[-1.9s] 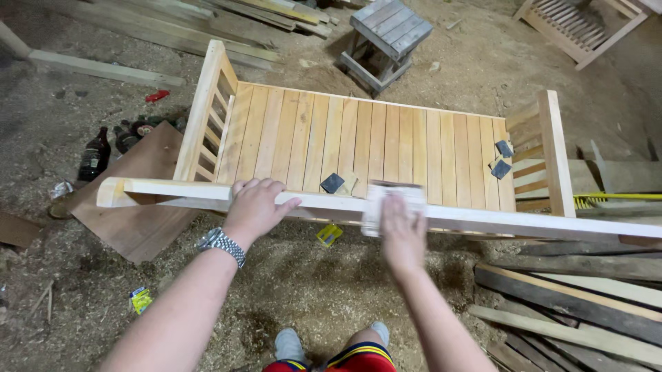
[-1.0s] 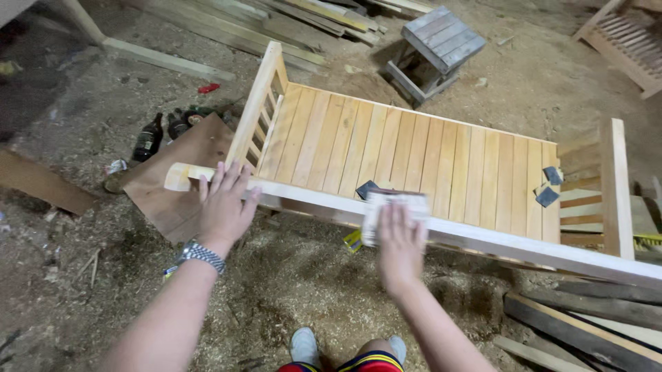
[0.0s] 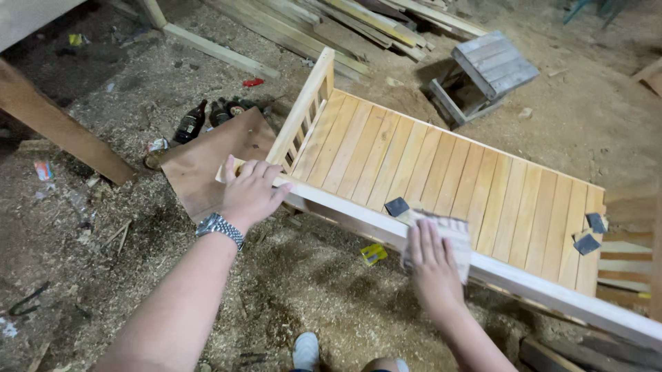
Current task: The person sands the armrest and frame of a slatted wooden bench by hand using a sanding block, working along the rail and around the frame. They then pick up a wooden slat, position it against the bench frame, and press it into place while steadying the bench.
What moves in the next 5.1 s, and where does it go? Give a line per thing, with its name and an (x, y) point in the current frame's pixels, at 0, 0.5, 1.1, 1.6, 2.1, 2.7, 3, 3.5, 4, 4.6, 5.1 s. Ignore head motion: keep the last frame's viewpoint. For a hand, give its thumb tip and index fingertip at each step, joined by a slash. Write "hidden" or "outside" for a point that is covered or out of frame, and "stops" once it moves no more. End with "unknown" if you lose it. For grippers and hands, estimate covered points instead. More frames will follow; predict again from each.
folded sandpaper sheet: (438, 245) (349, 189) (345, 182) (373, 184) (389, 179) (310, 153) (286, 143) (274, 135) (278, 128) (273, 126) (285, 133)
left hand: (289, 184)/(279, 165) (291, 174)/(282, 156) (284, 166)/(284, 159) (301, 198)/(293, 188) (276, 164)/(253, 158) (261, 128)/(257, 138) (261, 128)/(264, 144) (250, 120)/(258, 139) (249, 114)/(256, 133) (244, 111)/(253, 130) (250, 117)/(256, 134)
right hand: (433, 266)/(414, 220) (344, 213)/(320, 175) (326, 199)/(309, 163) (365, 206)/(337, 172) (368, 196)/(357, 169) (304, 158)/(301, 146) (281, 144)/(282, 136) (273, 143)/(267, 118) (273, 119)/(269, 127) (276, 117)/(267, 120) (282, 132)/(281, 131)

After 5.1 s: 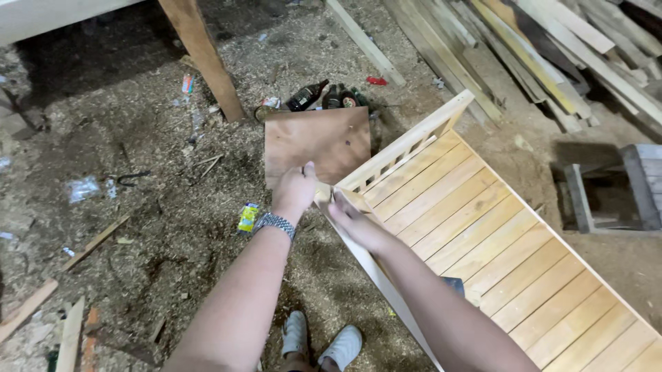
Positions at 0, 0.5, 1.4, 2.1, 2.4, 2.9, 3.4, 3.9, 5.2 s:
folded sandpaper sheet: (337, 202) (348, 207) (345, 201) (344, 206) (339, 198) (338, 196) (358, 214) (353, 212) (385, 249)
left hand: (309, 163)/(310, 181) (315, 170)/(315, 188) (322, 173)/(325, 189) (324, 177)/(323, 173) (324, 177)/(324, 174) (323, 178)/(322, 170) (325, 179)/(325, 173) (328, 181)/(326, 182) (338, 192)/(336, 199)
right hand: (330, 205)/(337, 190) (350, 207)/(343, 207) (340, 204)/(337, 188) (348, 216)/(334, 209) (340, 200)/(332, 187) (337, 197)/(327, 184) (362, 218)/(354, 206) (344, 226)/(348, 198) (384, 269)/(378, 241)

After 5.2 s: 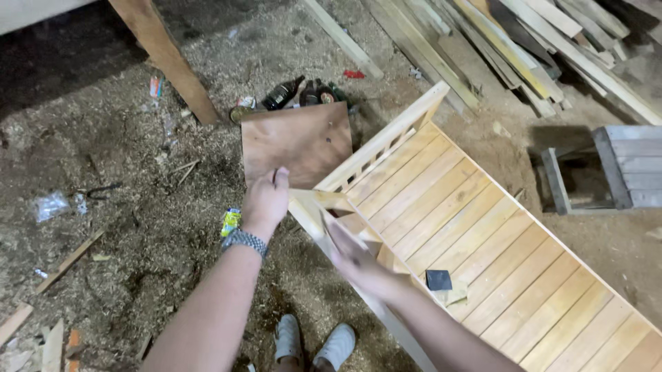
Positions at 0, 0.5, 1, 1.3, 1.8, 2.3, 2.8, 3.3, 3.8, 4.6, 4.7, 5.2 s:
folded sandpaper sheet: (332, 227) (345, 237) (347, 235) (340, 226) (336, 228) (340, 236) (331, 231) (325, 224) (331, 223) (335, 215) (341, 227) (357, 242)
left hand: (282, 170)/(283, 179) (284, 171)/(289, 181) (286, 174)/(290, 181) (288, 173)/(288, 180) (290, 171)/(289, 182) (293, 173)/(294, 186) (294, 173)/(296, 180) (294, 174)/(295, 185) (295, 172)/(295, 180) (292, 173)/(294, 183) (293, 175)/(294, 182) (295, 183)/(299, 194)
right hand: (328, 248)/(328, 220) (347, 257)/(345, 232) (354, 248)/(350, 233) (343, 239)/(339, 225) (342, 248)/(337, 224) (347, 259)/(339, 233) (327, 255)/(331, 219) (321, 248)/(325, 215) (328, 238)/(325, 212) (334, 214)/(329, 205) (348, 238)/(342, 222) (357, 260)/(354, 236)

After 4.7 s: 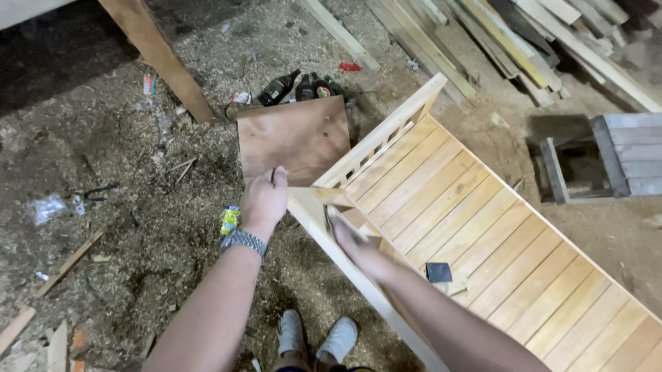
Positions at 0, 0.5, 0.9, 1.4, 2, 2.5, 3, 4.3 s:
folded sandpaper sheet: (333, 220) (348, 235) (390, 274) (406, 279) (396, 334) (393, 342) (380, 330) (380, 332)
left hand: (282, 168)/(284, 175) (284, 176)/(289, 187) (283, 186)/(283, 191) (413, 276)/(409, 271) (396, 341)/(382, 331) (386, 343)/(396, 349) (364, 334)/(376, 342) (361, 330)/(372, 336)
right hand: (340, 231)/(334, 214) (348, 252)/(346, 228) (420, 295)/(410, 287) (454, 266)/(436, 258) outside/(460, 367) outside outside outside

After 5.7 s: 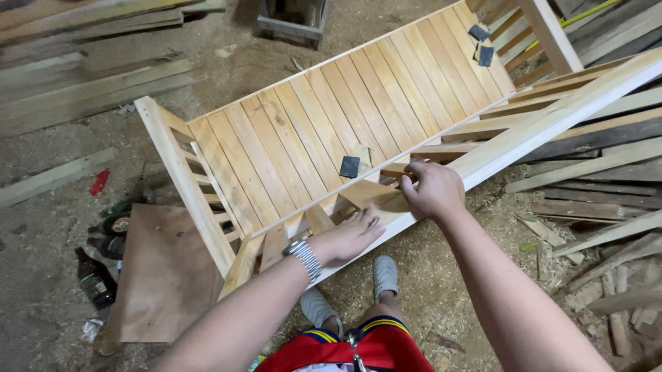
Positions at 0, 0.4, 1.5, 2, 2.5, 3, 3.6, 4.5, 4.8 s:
folded sandpaper sheet: (362, 218) (361, 222) (375, 211) (374, 223) (365, 232) (341, 240) (331, 230) (311, 246) (301, 260)
left hand: (384, 228)/(370, 205) (373, 231)/(366, 209) (391, 217)/(382, 201) (382, 230)/(377, 214) (368, 243)/(370, 219) (348, 250)/(344, 252) (343, 237)/(339, 237) (318, 255)/(314, 257) (304, 269)/(301, 270)
right hand: (404, 178)/(412, 175) (406, 177)/(411, 173) (410, 176)/(416, 172) (411, 175)/(417, 169) (410, 175)/(417, 172) (411, 174)/(419, 172) (407, 176)/(413, 171) (374, 212)/(383, 194) (373, 211)/(383, 194)

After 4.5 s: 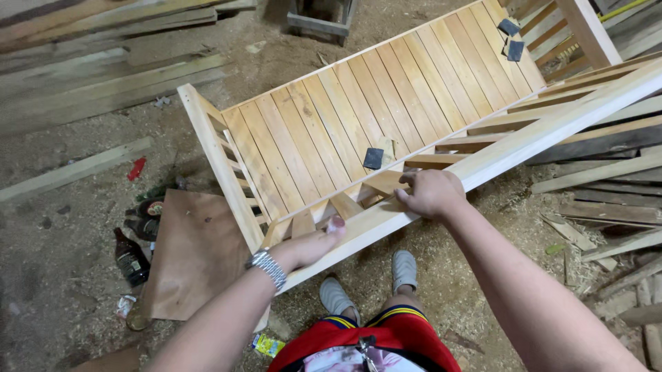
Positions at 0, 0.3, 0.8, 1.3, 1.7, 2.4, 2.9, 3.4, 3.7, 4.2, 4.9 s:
folded sandpaper sheet: (334, 225) (324, 238) (312, 234) (320, 226) (332, 224) (358, 222) (378, 203) (397, 189) (411, 197) (425, 187) (441, 165)
left hand: (342, 233)/(337, 238) (328, 245)/(323, 250) (323, 240)/(319, 240) (329, 233)/(328, 234) (342, 231)/(334, 241) (364, 233)/(354, 243) (390, 208)/(377, 212) (412, 193)/(401, 203) (419, 205)/(400, 216) (437, 192)/(419, 202) (457, 165)/(440, 172)
right hand: (397, 194)/(406, 179) (396, 194)/(406, 178) (395, 191)/(403, 175) (396, 189)/(404, 173) (398, 188)/(406, 173) (404, 182)/(411, 170) (447, 157)/(451, 142) (456, 152)/(460, 146) (477, 136)/(479, 130) (485, 132)/(488, 131) (491, 131)/(493, 130)

